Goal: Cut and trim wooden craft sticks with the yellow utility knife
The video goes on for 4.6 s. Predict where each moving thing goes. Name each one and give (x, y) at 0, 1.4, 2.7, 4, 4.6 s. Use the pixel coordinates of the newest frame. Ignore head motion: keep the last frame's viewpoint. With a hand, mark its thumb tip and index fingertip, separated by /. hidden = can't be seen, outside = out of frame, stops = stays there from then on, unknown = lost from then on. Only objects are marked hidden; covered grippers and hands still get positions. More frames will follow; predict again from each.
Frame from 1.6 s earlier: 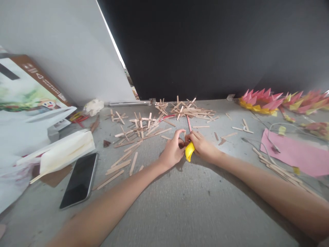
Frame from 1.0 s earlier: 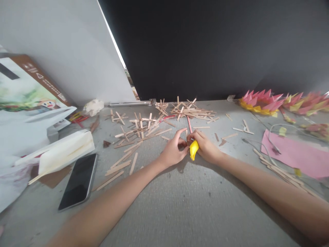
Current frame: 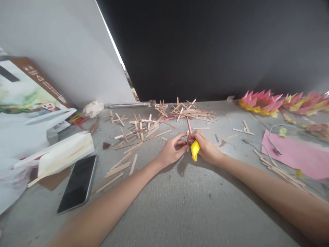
yellow and black utility knife: (195, 149) (200, 144) (196, 150) (210, 146) (207, 149)
wooden craft stick: (188, 141) (190, 142) (186, 139) (181, 137) (181, 137)
left hand: (190, 147)/(189, 136) (182, 146)/(191, 146) (189, 147)/(188, 147) (188, 140)/(179, 140) (185, 141)/(179, 141)
right hand: (190, 142)/(190, 144) (194, 142)/(195, 142) (189, 144)/(190, 146) (199, 141)/(194, 136) (195, 144)/(189, 141)

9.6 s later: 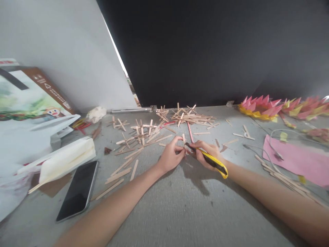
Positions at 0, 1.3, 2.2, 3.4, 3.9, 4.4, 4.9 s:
yellow and black utility knife: (209, 158) (206, 152) (206, 158) stops
left hand: (189, 149)/(185, 143) (189, 145)/(182, 143) (188, 146)/(184, 144) (186, 143)/(183, 144) stops

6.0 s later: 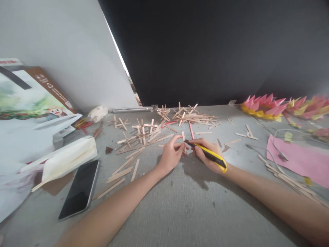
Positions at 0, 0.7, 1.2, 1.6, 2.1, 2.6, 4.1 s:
yellow and black utility knife: (208, 153) (213, 146) (254, 204) (252, 209) (258, 214) (254, 211) (253, 216)
wooden craft stick: (184, 140) (187, 142) (214, 180) (212, 181) (214, 182) (213, 176) (212, 178)
left hand: (188, 143)/(184, 140) (190, 147)/(187, 143) (224, 188)/(213, 179) (222, 190)/(211, 179) (228, 194)/(213, 181) (216, 185)/(212, 183) (216, 185)/(213, 184)
right hand: (195, 147)/(190, 144) (197, 142)/(193, 145) (235, 202)/(222, 187) (233, 204)/(221, 190) (238, 206)/(226, 196) (235, 202)/(224, 194) (235, 206)/(224, 198)

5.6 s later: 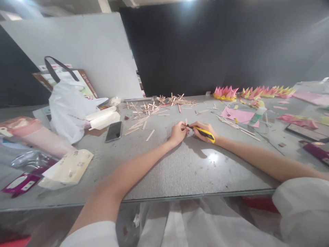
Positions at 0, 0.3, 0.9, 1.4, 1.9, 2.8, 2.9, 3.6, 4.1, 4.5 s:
yellow and black utility knife: (203, 132) (203, 131) (203, 131) (205, 127) (205, 125) (203, 122) (203, 122) (207, 121) (204, 127) (201, 130)
left hand: (188, 130)/(186, 128) (189, 129)/(186, 124) (187, 129)/(186, 126) (189, 128)/(186, 119) (192, 127)/(187, 118) (189, 129)/(186, 119) (189, 128)/(186, 119) (189, 129)/(186, 118) stops
right hand: (194, 130)/(190, 128) (194, 128)/(190, 127) (194, 129)/(189, 127) (194, 124)/(191, 124) (195, 123)/(192, 124) (195, 121)/(192, 123) (195, 121)/(192, 123) (198, 118)/(196, 119) (193, 124)/(190, 124) (192, 127)/(188, 126)

